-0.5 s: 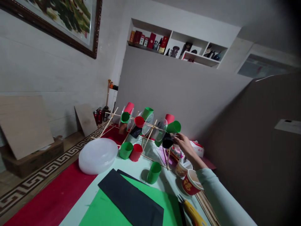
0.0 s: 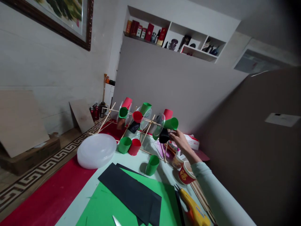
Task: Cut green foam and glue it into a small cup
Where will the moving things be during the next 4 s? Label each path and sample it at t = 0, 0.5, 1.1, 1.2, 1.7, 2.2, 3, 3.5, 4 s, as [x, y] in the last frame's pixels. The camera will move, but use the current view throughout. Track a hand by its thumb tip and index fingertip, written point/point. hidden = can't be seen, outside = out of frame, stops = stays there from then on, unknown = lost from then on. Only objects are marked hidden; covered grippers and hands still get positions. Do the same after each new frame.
black foam strips: [130, 195] [130, 195] [131, 193] [132, 192] [129, 189] [130, 198] [125, 211] [127, 213] [127, 214]
right hand: [167, 131]/[166, 128] [168, 132]/[168, 129] [178, 221]/[170, 210] outside outside outside [153, 214]/[148, 209] [156, 210]/[151, 213] [164, 204]/[161, 209]

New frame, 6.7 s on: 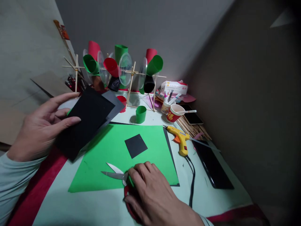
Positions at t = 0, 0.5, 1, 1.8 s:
red-handled scissors: [126, 180] [136, 184] [203, 182] [199, 199]
black foam strips: hidden hidden [101, 124] [132, 152]
right hand: [126, 198]/[128, 184] [145, 200]/[142, 185] [206, 190]/[209, 186] [183, 155]/[182, 153]

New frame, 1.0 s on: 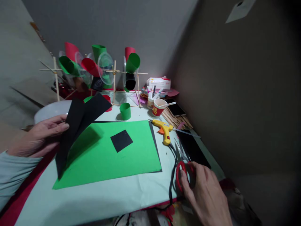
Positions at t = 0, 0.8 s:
red-handled scissors: [182, 164] [173, 179]
black foam strips: [79, 122] [116, 147]
left hand: [74, 129]/[74, 121] [119, 140]/[119, 134]
right hand: [183, 171]/[186, 167] [161, 143]/[162, 142]

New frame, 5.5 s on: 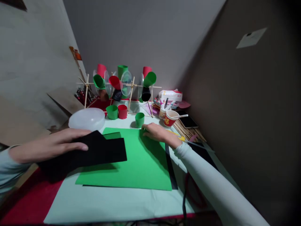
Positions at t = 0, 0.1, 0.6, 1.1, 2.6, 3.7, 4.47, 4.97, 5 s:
red-handled scissors: [193, 185] [193, 185] [193, 185] [193, 185] [193, 185] [193, 185] [192, 169] [194, 170] [197, 170]
black foam strips: [89, 153] [104, 155] [127, 154] [130, 152] [139, 157] stops
green foam strip: [127, 134] [127, 134] [127, 134] [139, 134] [167, 125] [121, 164] [115, 146] [114, 141] [114, 141]
left hand: [94, 145]/[97, 135] [105, 147]/[108, 137] [134, 147]/[136, 142] [135, 140]/[137, 140] [131, 190]/[140, 163] [128, 150]/[128, 146] [121, 134]/[118, 131] [117, 131]/[117, 129] [117, 131]/[117, 129]
right hand: [143, 136]/[142, 131] [147, 134]/[146, 129] [162, 146]/[162, 144] [154, 143]/[153, 146] [192, 125]/[192, 124] [149, 145]/[145, 145] [192, 177]/[193, 171] [198, 178]/[202, 169] [199, 179]/[205, 170]

